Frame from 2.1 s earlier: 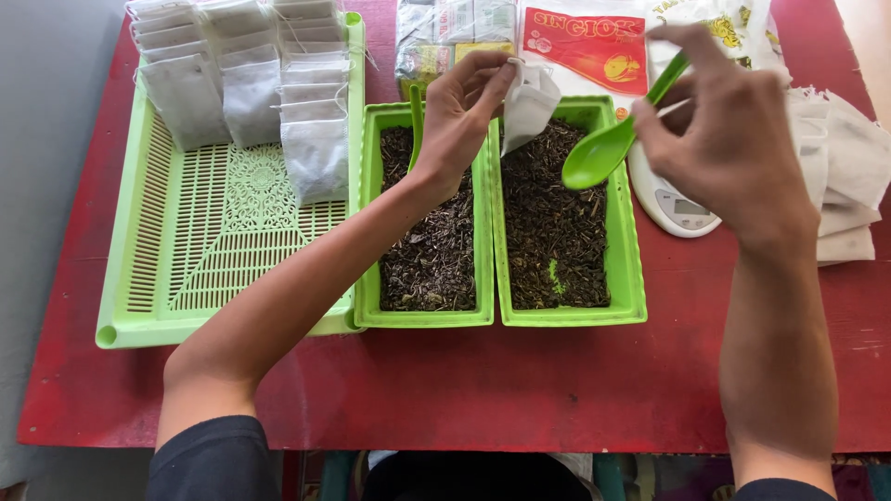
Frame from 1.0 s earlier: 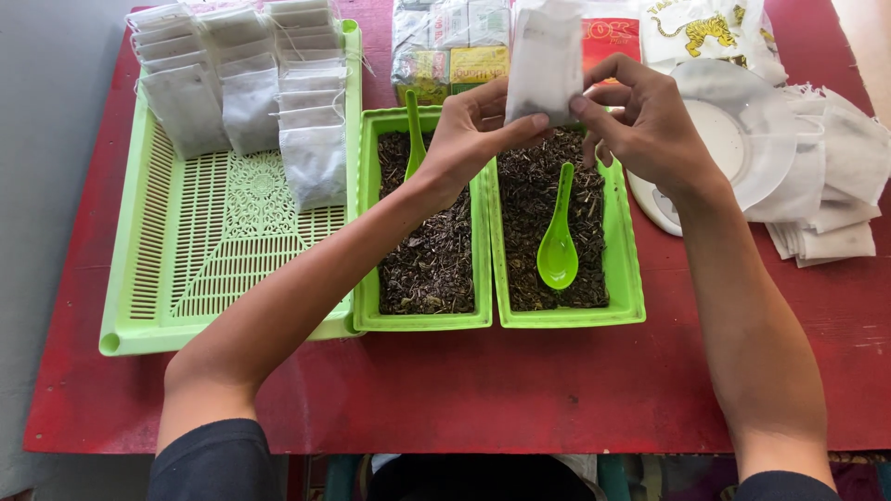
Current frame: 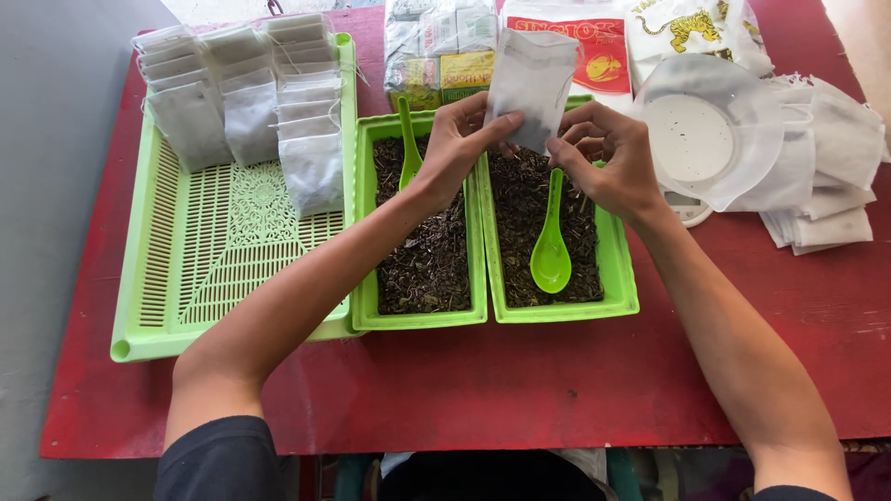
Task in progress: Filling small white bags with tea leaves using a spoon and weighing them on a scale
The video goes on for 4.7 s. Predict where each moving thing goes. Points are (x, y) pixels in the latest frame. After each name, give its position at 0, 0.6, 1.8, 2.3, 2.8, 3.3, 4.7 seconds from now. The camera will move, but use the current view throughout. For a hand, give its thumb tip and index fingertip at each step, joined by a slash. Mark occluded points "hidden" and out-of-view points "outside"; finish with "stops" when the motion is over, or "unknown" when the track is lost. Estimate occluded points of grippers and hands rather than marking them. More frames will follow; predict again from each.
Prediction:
small white drawstring bag with tea leaves: (530, 89) (534, 89) (722, 67) (739, 60) (714, 72) (732, 64) (738, 75)
left hand: (521, 122)/(522, 117) (521, 126)/(528, 119) (717, 71)/(694, 84) (734, 76)/(731, 75) (717, 92)/(710, 86) (721, 78)/(708, 91) (698, 62)/(694, 63)
right hand: (545, 143)/(559, 140) (536, 138)/(556, 128) (718, 79)/(735, 80) (721, 86)/(729, 93) (713, 92)/(731, 114) (710, 90)/(705, 99) (769, 98)/(784, 90)

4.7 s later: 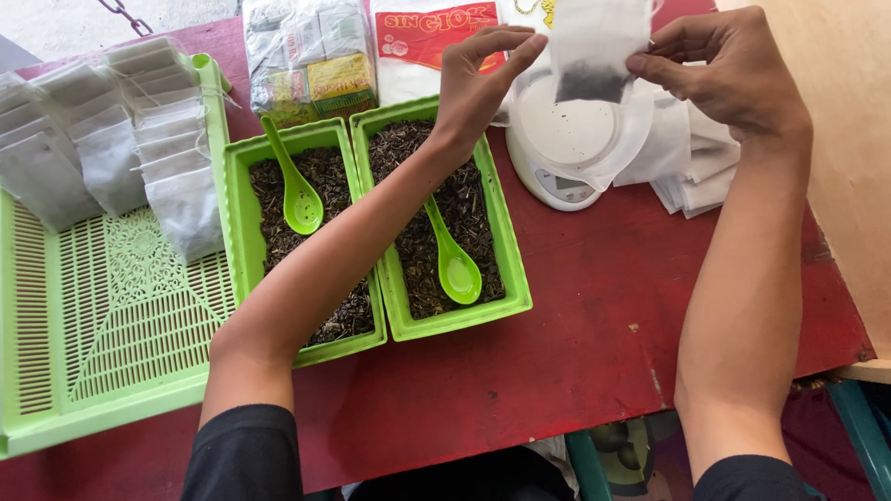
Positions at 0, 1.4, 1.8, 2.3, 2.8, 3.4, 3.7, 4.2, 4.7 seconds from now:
small white drawstring bag with tea leaves: (599, 46) (592, 70) (586, 95) (578, 95) (568, 89) stops
left hand: (542, 42)/(544, 42) (537, 92)/(566, 87) (563, 97)/(553, 105) (561, 77)/(552, 85) (552, 68)/(540, 28) (562, 106)/(555, 92) (555, 112)/(556, 74) (557, 97)/(555, 58) (552, 101)/(552, 76)
right hand: (625, 68)/(638, 58) (624, 84)/(634, 64) (614, 105)/(624, 80) (614, 90)/(622, 67) (619, 64)/(631, 16) (605, 98)/(611, 63) (597, 106)/(601, 66) (623, 79)/(625, 39) (638, 86)/(624, 53)

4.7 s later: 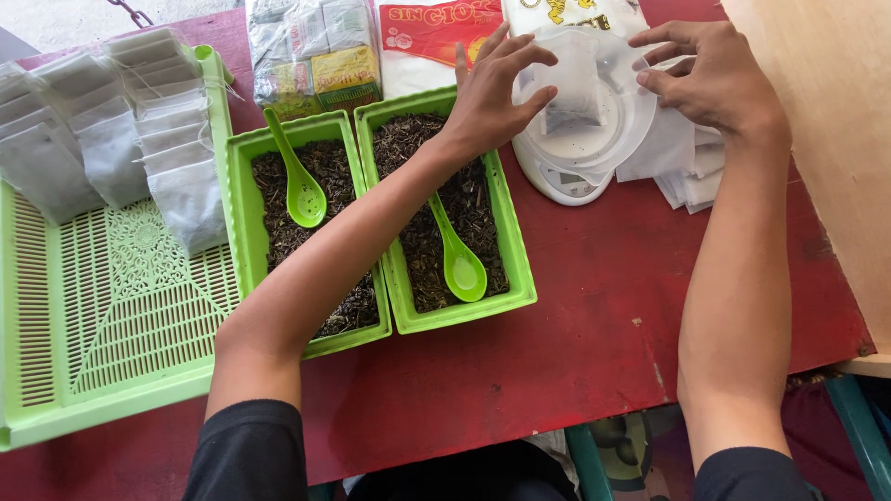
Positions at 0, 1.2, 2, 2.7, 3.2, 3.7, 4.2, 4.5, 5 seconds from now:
small white drawstring bag with tea leaves: (571, 82) (571, 82) (585, 72) (599, 75) (595, 75) stops
left hand: (556, 94)/(556, 68) (557, 88)/(547, 66) (575, 91)/(558, 89) (588, 101)/(581, 92) (578, 105)/(577, 93) (562, 87)/(553, 93) (561, 93)/(554, 87) stops
right hand: (641, 79)/(628, 46) (576, 71)/(597, 69) (599, 83)/(613, 53) (605, 106)/(605, 67) (595, 107)/(604, 77) (607, 90)/(609, 53) (595, 89)/(602, 55) (599, 84)/outside (605, 184)/(664, 26)

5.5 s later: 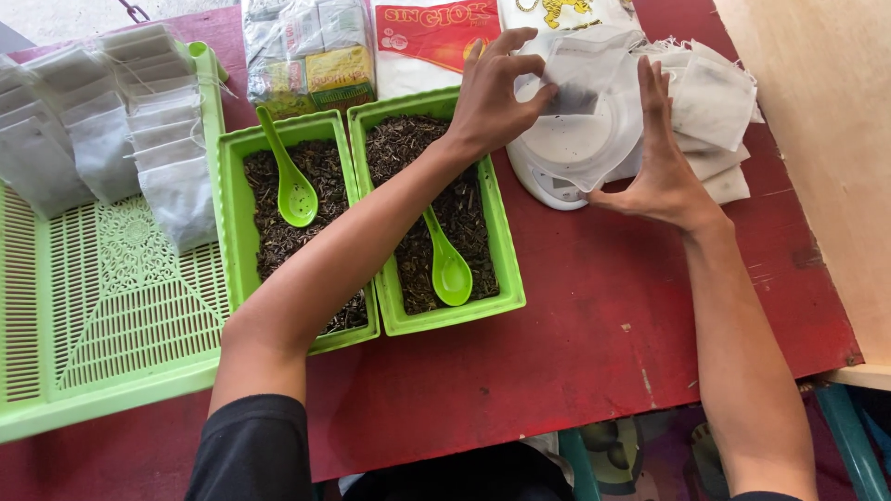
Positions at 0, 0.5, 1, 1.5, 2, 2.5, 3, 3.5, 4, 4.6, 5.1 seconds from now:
left hand: (554, 89)/(547, 87) (556, 88)/(550, 87) (555, 87)/(550, 88) (554, 81)/(547, 82) (561, 79)/(554, 75) (560, 80)/(555, 73) (561, 82)/(554, 76) (562, 88)/(555, 83) (562, 88)/(559, 84) (565, 87)/(562, 76) (565, 87)/(564, 75)
right hand: (575, 194)/(644, 62) (570, 192)/(662, 55) (575, 196)/(649, 62) (631, 165)/(644, 73) (638, 149)/(644, 85) (594, 180)/(690, 65) (573, 193)/(670, 69) (573, 192)/(659, 72) (650, 150)/(686, 59) (637, 120)/(622, 104) (643, 123)/(641, 88)

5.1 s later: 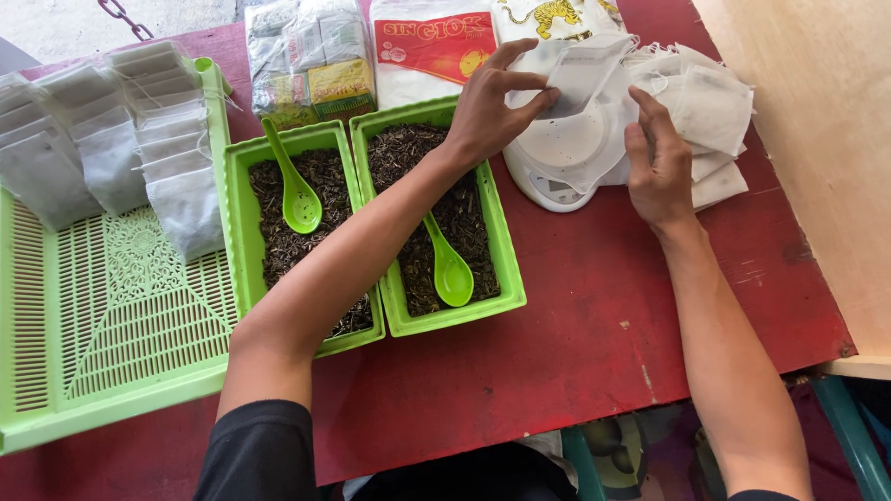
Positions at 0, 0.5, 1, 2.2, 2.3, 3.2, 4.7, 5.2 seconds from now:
small white drawstring bag with tea leaves: (583, 77) (587, 72) (573, 85) (566, 84) (569, 87) (573, 92) (559, 66) (559, 64)
left hand: (557, 94)/(556, 82) (562, 91)/(564, 91) (553, 93)/(541, 94) (564, 100)/(541, 97) (564, 102)/(542, 101) (564, 122)/(541, 118) (555, 84)/(550, 84) (561, 90)/(549, 90)
right hand: (633, 126)/(630, 93) (609, 100)/(633, 47) (578, 97)/(589, 82) (576, 89)/(597, 45) (577, 95)/(597, 43) (567, 117)/(573, 61) (550, 90)/(539, 89) (591, 36)/(601, 36)

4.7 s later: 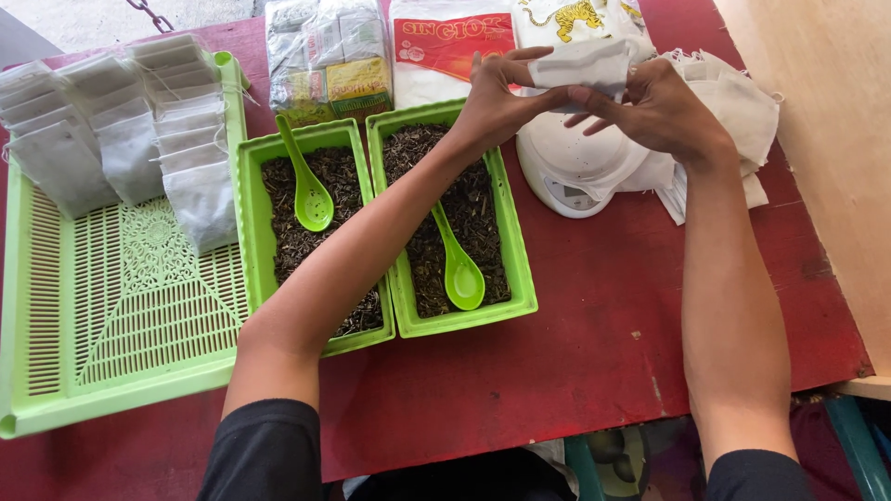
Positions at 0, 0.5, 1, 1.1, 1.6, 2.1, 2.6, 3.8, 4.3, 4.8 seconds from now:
small white drawstring bag with tea leaves: (582, 72) (581, 70) (601, 68) (610, 65) (602, 60) (597, 84) (594, 80) (585, 92) stops
left hand: (576, 90)/(571, 89) (582, 96)/(570, 96) (574, 77)/(565, 80) (571, 73)/(561, 74) (579, 84)/(571, 77) (567, 75)/(567, 84) (562, 76)/(564, 78) (571, 71)/(572, 67) stops
right hand: (571, 96)/(559, 95) (616, 43)/(626, 43) (601, 77)/(633, 95) (610, 74)/(629, 84) (582, 85)/(589, 66) (623, 72)/(622, 60) (595, 96)/(605, 40) (608, 55)/(619, 43) (653, 42)/(662, 42) (665, 29)/(681, 24)

